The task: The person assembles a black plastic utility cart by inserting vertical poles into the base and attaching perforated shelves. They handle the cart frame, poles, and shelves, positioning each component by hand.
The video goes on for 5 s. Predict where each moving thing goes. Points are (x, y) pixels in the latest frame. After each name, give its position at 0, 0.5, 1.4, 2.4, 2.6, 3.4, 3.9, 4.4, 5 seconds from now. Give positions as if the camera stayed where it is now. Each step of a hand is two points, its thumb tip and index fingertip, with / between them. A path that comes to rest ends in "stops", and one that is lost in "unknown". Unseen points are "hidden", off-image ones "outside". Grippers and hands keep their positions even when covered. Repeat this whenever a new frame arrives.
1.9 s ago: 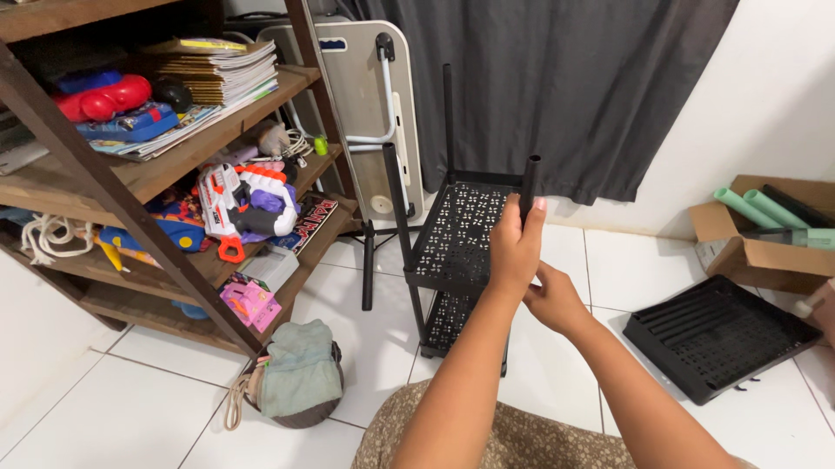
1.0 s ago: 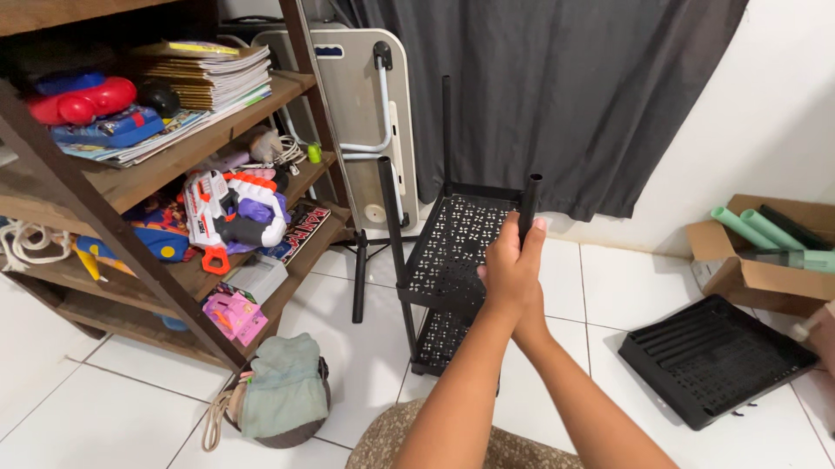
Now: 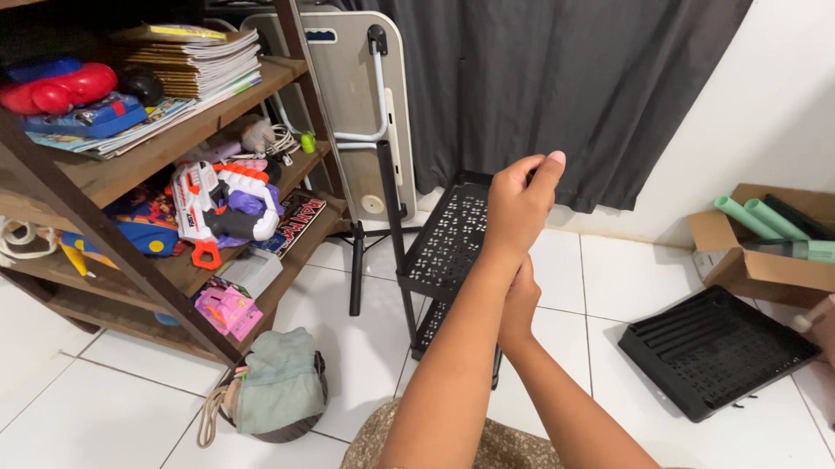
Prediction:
black plastic cart frame: (454, 254) (543, 251) (537, 276) (488, 272) stops
black plastic pole: (522, 228) (514, 235) (439, 236) (382, 219) stops
left hand: (560, 154)/(547, 196) (546, 158)/(526, 191) (448, 158)/(454, 168) (501, 261)/(498, 258) (498, 268)/(492, 271) (502, 264)/(493, 266) (512, 264)/(493, 259) stops
right hand: (482, 266)/(499, 257) (475, 272)/(500, 265) (465, 300)/(484, 267) (492, 293)/(501, 266) (495, 297)/(501, 272) (496, 297)/(503, 263) (620, 302)/(658, 274) (644, 377)/(670, 367) (662, 373)/(669, 372)

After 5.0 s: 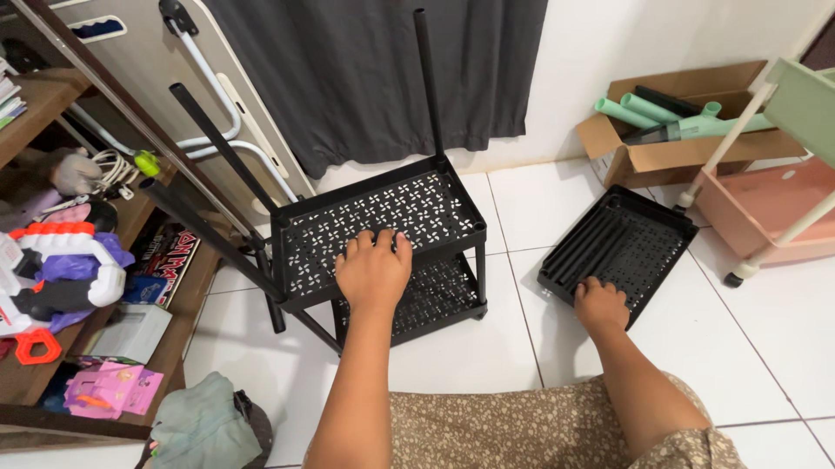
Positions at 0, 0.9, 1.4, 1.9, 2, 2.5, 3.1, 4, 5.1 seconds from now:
black plastic pole: hidden (580, 129) (514, 121) (488, 126) (478, 131) (484, 134) (484, 136) (469, 153) (474, 151)
right hand: (579, 285)/(585, 281) (521, 208)/(531, 194) (479, 214)/(491, 198) (479, 219)/(488, 199) (478, 220)/(486, 201) (478, 222)/(488, 202) (469, 220)/(486, 195) (472, 55)/(469, 103) (475, 50)/(486, 106)

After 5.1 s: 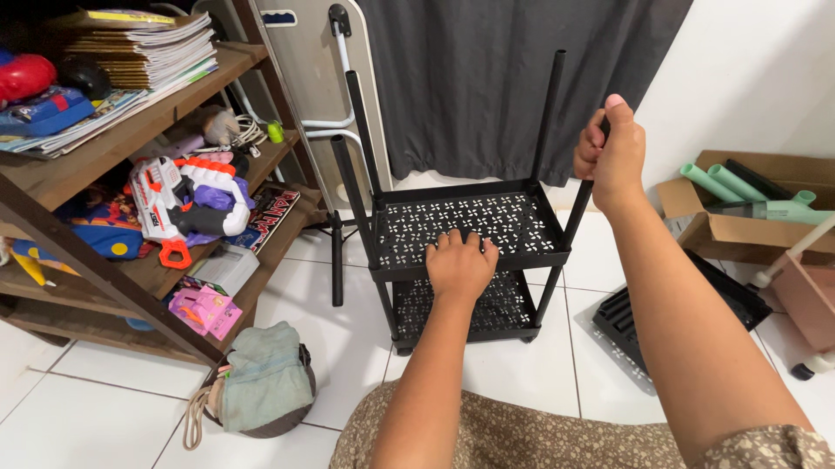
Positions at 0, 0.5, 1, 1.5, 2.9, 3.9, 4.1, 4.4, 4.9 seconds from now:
left hand: (485, 240)/(471, 244) (485, 241)/(471, 245) (480, 232)/(483, 215) (348, 136)/(328, 129) (355, 146)/(360, 143) (339, 133)/(362, 149) stops
right hand: (615, 94)/(609, 142) (624, 93)/(611, 143) (622, 95)/(609, 144) (619, 95)/(605, 146) (618, 96)/(612, 143) (623, 93)/(604, 143) (618, 96)/(610, 143) (618, 101)/(617, 145) (611, 114)/(616, 107)

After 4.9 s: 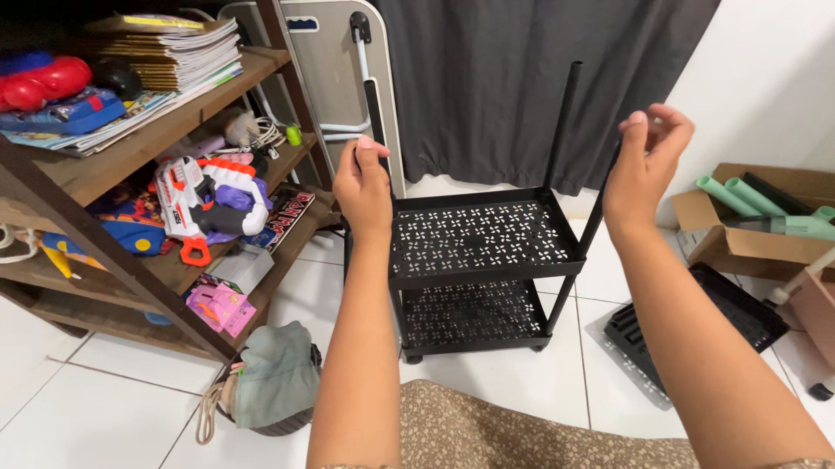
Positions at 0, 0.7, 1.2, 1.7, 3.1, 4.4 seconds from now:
black plastic cart frame: (479, 257) (481, 256) (502, 239) (520, 231) (506, 247) (506, 247)
black plastic pole: (373, 214) (375, 211) (410, 185) (433, 172) (430, 183) (430, 183)
black plastic pole: (607, 186) (606, 187) (633, 175) (652, 168) (669, 169) (669, 169)
bunch of black poles: (624, 320) (624, 320) (624, 320) (624, 320) (699, 312) (617, 210)
black perforated shelf tray: (728, 315) (728, 315) (728, 315) (728, 315) (736, 338) (761, 313)
left hand: (363, 139)/(384, 158) (364, 139)/(384, 159) (406, 109)/(422, 133) (433, 98)/(442, 114) (665, 353)/(652, 321) (580, 264)/(569, 225)
right hand: (639, 121)/(644, 114) (612, 125)/(605, 155) (646, 115)/(640, 134) (665, 133)/(680, 131) (691, 346)/(698, 345) (767, 368)/(788, 336)

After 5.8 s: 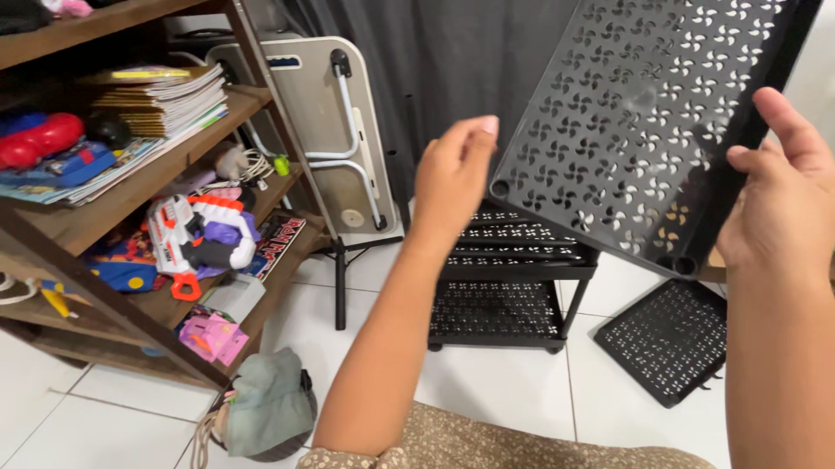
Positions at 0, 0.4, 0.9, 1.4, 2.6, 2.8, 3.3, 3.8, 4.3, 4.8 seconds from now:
black perforated shelf tray: (642, 104) (579, 137) (542, 211) (516, 116) (525, 100) (525, 109) stops
left hand: (492, 128)/(491, 123) (425, 105)/(409, 83) (426, 124)/(428, 132) (368, 103)/(375, 103) (396, 118)/(400, 112) (400, 124)/(405, 119) (397, 126)/(403, 120) (397, 125)/(406, 118) (400, 127)/(400, 124) (399, 130)/(395, 121)
right hand: (737, 157)/(763, 98) (671, 151)/(664, 109) (626, 179)/(608, 152) (612, 196)/(657, 129) (652, 123)/(672, 109) (648, 126)/(666, 112) stops

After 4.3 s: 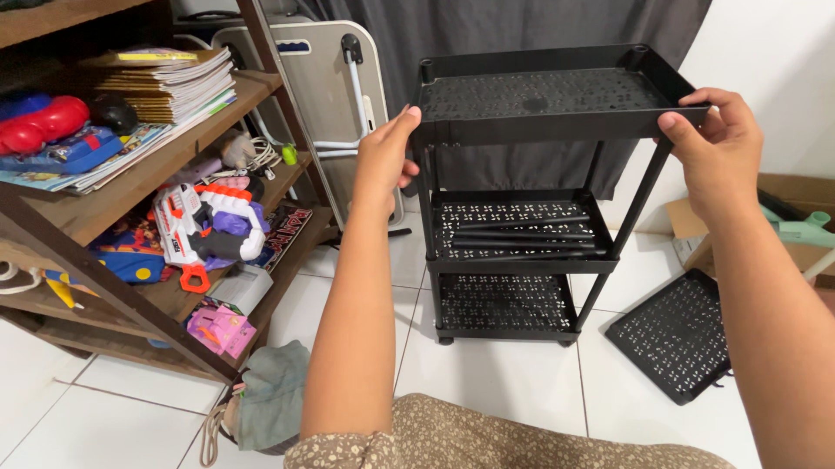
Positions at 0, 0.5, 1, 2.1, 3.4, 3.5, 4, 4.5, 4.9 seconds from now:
left hand: (414, 114)/(412, 112) (413, 117)/(407, 109) (410, 111)/(411, 114) (405, 115)/(405, 95) (405, 113)/(407, 95) (405, 113)/(406, 97) (407, 107)/(403, 95) (408, 110)/(412, 120) (406, 114)/(401, 120)
right hand: (666, 118)/(688, 100) (664, 119)/(686, 102) (663, 117)/(682, 99) (684, 104)/(674, 102) stops

